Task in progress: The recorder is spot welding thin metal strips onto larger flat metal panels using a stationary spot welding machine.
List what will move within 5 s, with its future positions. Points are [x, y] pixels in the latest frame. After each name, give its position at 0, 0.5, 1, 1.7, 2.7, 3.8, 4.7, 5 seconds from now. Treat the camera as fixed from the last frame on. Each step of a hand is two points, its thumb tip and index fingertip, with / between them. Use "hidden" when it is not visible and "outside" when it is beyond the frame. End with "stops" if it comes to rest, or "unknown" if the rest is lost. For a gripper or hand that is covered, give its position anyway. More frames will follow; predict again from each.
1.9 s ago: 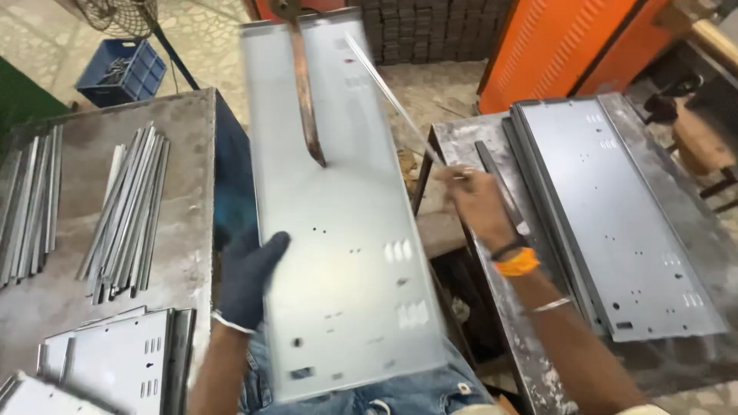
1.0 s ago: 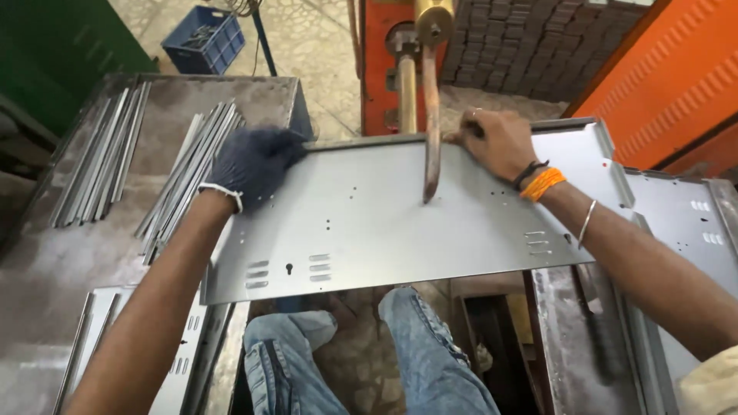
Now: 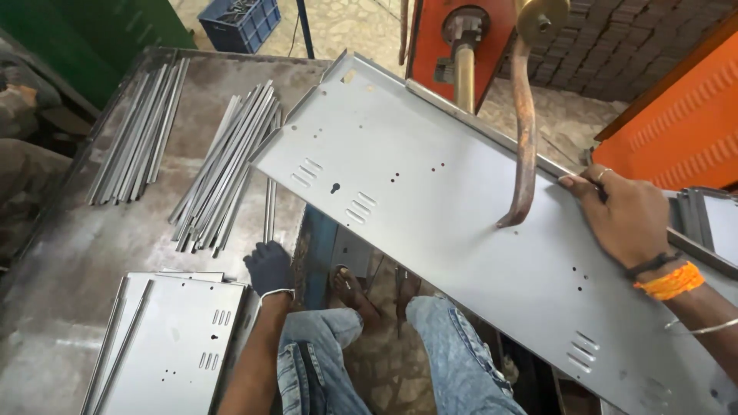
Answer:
grey vented metal panel: [484, 231] [484, 238] [487, 237] [486, 238] [465, 222] [474, 236] [473, 226] [474, 228]
long metal guide bar: [565, 175] [568, 179] [566, 174] [565, 173] [505, 144] [509, 151] [480, 144] [488, 147]
thin metal strip: [270, 196] [271, 207] [325, 232] [310, 229] [313, 207] [494, 160] [473, 152] [481, 155]
left hand: [274, 248]/[268, 247] [269, 251]/[267, 254] [272, 249]/[259, 244] [325, 230]/[325, 231] [147, 233]/[149, 230] [302, 166]/[303, 157] [291, 125]/[301, 124] [319, 152]/[317, 137]
right hand: [566, 180]/[583, 185] [565, 180]/[581, 185] [566, 179]/[579, 180] [567, 179]/[578, 181] [516, 140]/[525, 140] [525, 154]/[520, 144] [513, 147]/[523, 154] [514, 149]/[521, 155]

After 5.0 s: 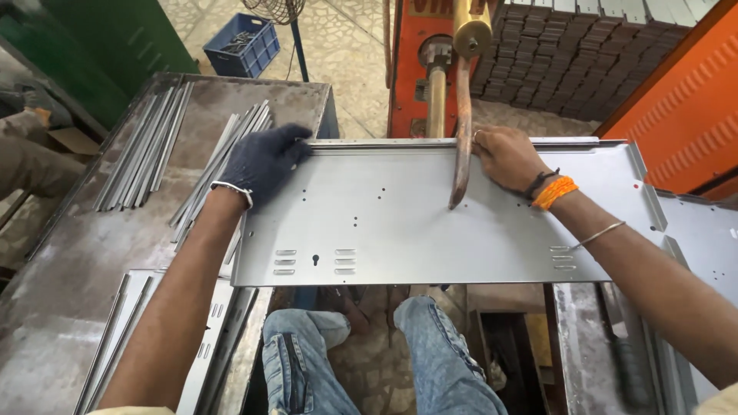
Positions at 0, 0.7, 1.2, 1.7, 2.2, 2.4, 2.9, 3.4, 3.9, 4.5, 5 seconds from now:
grey vented metal panel: [441, 212] [451, 235] [466, 295] [502, 301] [526, 311] [542, 299] [603, 338] [505, 289] [415, 286] [393, 278] [318, 295]
long metal guide bar: [450, 142] [462, 152] [473, 203] [500, 206] [517, 217] [528, 204] [583, 229] [505, 196] [409, 197] [420, 186] [330, 200]
thin metal strip: [444, 149] [460, 158] [472, 209] [498, 213] [516, 223] [526, 211] [581, 237] [503, 202] [407, 203] [419, 191] [334, 206]
left hand: [305, 145]/[305, 133] [303, 158]/[302, 151] [304, 199]/[300, 194] [355, 197]/[355, 189] [368, 198]/[367, 190] [382, 193]/[380, 184] [417, 170]/[429, 167] [358, 194]/[343, 188] [373, 211]/[367, 181] [436, 204]/[410, 201] [361, 211]/[335, 210]
right hand: [475, 145]/[482, 151] [516, 159]/[521, 161] [526, 209]/[530, 206] [504, 217]/[519, 219] [537, 225]/[548, 223] [545, 212]/[564, 218] [584, 226]/[614, 231] [526, 202]/[538, 194] [488, 201]/[512, 213] [480, 199]/[491, 204] [491, 208]/[481, 200]

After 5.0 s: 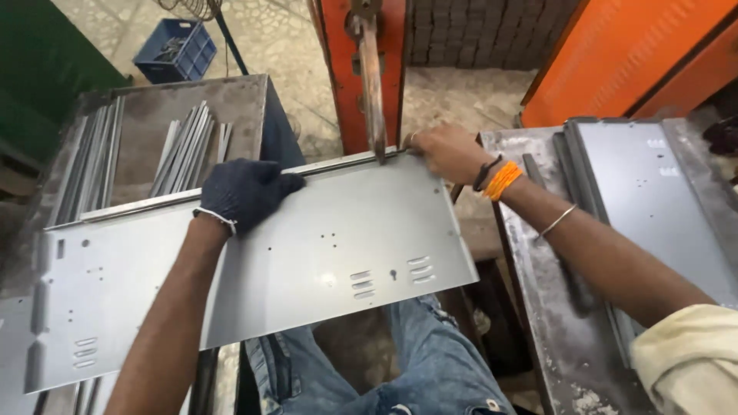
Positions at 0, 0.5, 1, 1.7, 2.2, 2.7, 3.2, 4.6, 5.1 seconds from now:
grey vented metal panel: [263, 263] [268, 272] [328, 382] [295, 375] outside outside [149, 337] stops
grey vented metal panel: [655, 219] [655, 219] [655, 219] [655, 219] [655, 219] [655, 219] [655, 219] [655, 219] [660, 239]
long metal guide bar: [271, 178] [279, 179] [371, 263] [412, 249] [424, 247] [364, 255] [377, 249] [643, 295] [556, 251]
left hand: [301, 181]/[277, 187] [303, 193]/[279, 201] [363, 280]/[337, 276] [320, 284]/[308, 275] [105, 367]/[105, 365] [141, 338]/[136, 335] [262, 241]/[258, 231] [480, 277]/[486, 255] [523, 273]/[525, 264]
right hand: [429, 155]/[420, 150] [421, 148]/[413, 148] [416, 276]/[414, 237] [438, 249]/[438, 241] [467, 253]/[469, 246] [412, 257]/[413, 252] [429, 254]/[436, 253] [630, 297]/[641, 292] [569, 273]/[581, 265]

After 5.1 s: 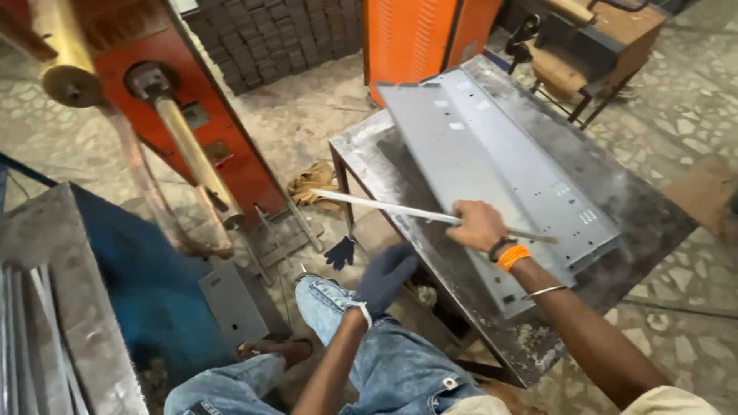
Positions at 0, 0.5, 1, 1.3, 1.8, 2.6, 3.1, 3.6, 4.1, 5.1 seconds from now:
grey vented metal panel: [467, 196] [463, 206] [305, 257] [214, 301] [208, 310] [199, 288] [215, 277] [227, 263] [216, 273] [234, 282]
long metal guide bar: [436, 216] [503, 189] [409, 97] [294, 136] [274, 145] [352, 165] [222, 173] [262, 168] [253, 173] [210, 184]
thin metal strip: hidden hidden hidden hidden hidden hidden hidden [69, 397] [102, 386] [53, 382]
left hand: [411, 257]/[412, 245] [437, 240]/[431, 222] [279, 326]/[269, 286] [214, 373]/[207, 340] [202, 379]/[192, 341] [119, 309]/[38, 228] [69, 284]/[69, 269] [41, 397]/[39, 402] [115, 401]/[110, 408] outside
right hand: [453, 229]/[459, 217] [494, 197]/[511, 192] [387, 209]/[411, 212] [319, 227]/[342, 230] [321, 239]/[344, 244] [365, 166]/[374, 154] [237, 167]/[251, 151] [291, 170]/[309, 169] [278, 174]/[290, 169] [235, 168]/[238, 159]

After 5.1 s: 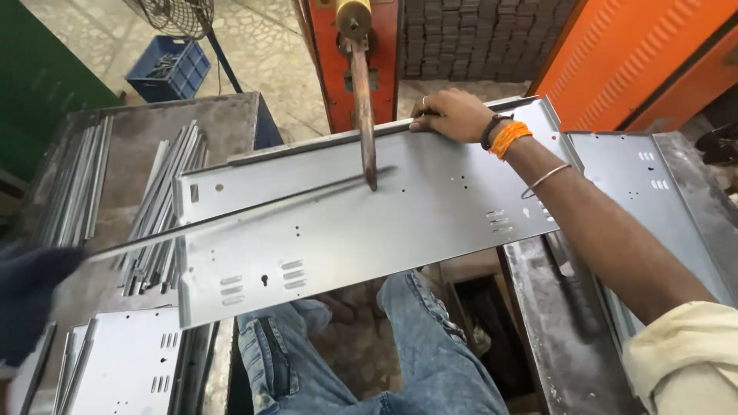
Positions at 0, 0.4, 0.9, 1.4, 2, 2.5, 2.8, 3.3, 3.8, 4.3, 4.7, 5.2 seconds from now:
grey vented metal panel: [381, 213] [383, 206] [380, 202] [387, 198] [392, 199] [398, 197] [398, 198] [392, 199] [393, 203] [399, 224] [409, 261] [465, 242]
long metal guide bar: [386, 129] [392, 126] [384, 128] [389, 126] [390, 127] [392, 127] [390, 127] [387, 126] [391, 129] [397, 144] [408, 176] [450, 164]
thin metal strip: [240, 214] [380, 136] [385, 134] [390, 132] [391, 133] [392, 134] [391, 134] [387, 133] [392, 135] [396, 149] [408, 182] [450, 171]
left hand: [56, 235]/[61, 220] [271, 167]/[268, 159] [233, 146]/[231, 128] [230, 153]/[232, 148] [223, 145]/[230, 140] [218, 144]/[221, 125] [223, 145]/[225, 126] [229, 147]/[231, 126] [246, 157]/[249, 145] [243, 171]/[242, 168] [253, 207]/[253, 200] [300, 189]/[304, 181]
right hand: [414, 125]/[417, 119] [412, 118]/[418, 117] [424, 131]/[423, 125] [409, 128]/[419, 122] [411, 126]/[411, 122] [406, 128]/[410, 125] [408, 128]/[408, 124] [405, 129]/[409, 124] [405, 130]/[407, 129] [420, 147]/[434, 142] [432, 179]/[449, 180] [467, 170]/[513, 176]

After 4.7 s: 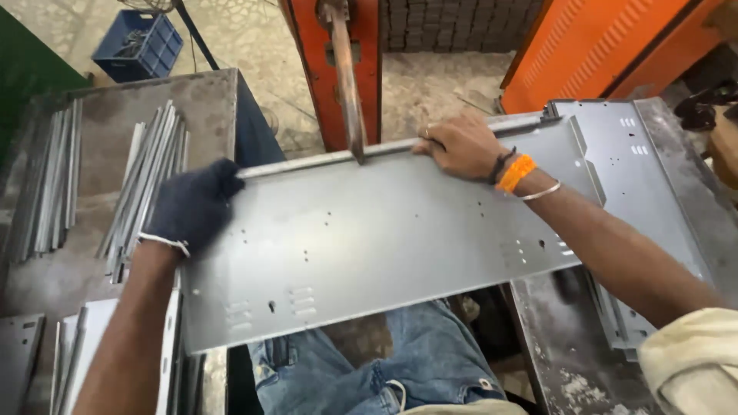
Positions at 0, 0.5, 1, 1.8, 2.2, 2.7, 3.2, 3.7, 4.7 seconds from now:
grey vented metal panel: [398, 231] [451, 209] [462, 205] [497, 199] [350, 238] [313, 241] [293, 251] [236, 278] [303, 318]
long metal guide bar: [392, 146] [433, 132] [444, 127] [478, 118] [354, 151] [325, 152] [318, 157] [271, 183] [345, 246]
thin metal strip: [392, 152] [433, 139] [444, 134] [478, 125] [354, 158] [327, 158] [324, 162] [275, 189] hidden
left hand: [238, 186]/[237, 179] [284, 165]/[287, 157] [307, 152]/[309, 140] [324, 123]/[330, 114] [197, 198]/[180, 186] [331, 171]/[319, 154] [329, 168]/[310, 166] [267, 197]/[249, 190] [336, 270]/[322, 254]
right hand: [416, 148]/[434, 149] [451, 138]/[497, 142] [463, 135]/[504, 136] [493, 126]/[528, 124] [426, 142]/[438, 136] [391, 146]/[414, 149] [396, 152]/[409, 146] [411, 161]/[403, 157] [378, 249]/[374, 222]

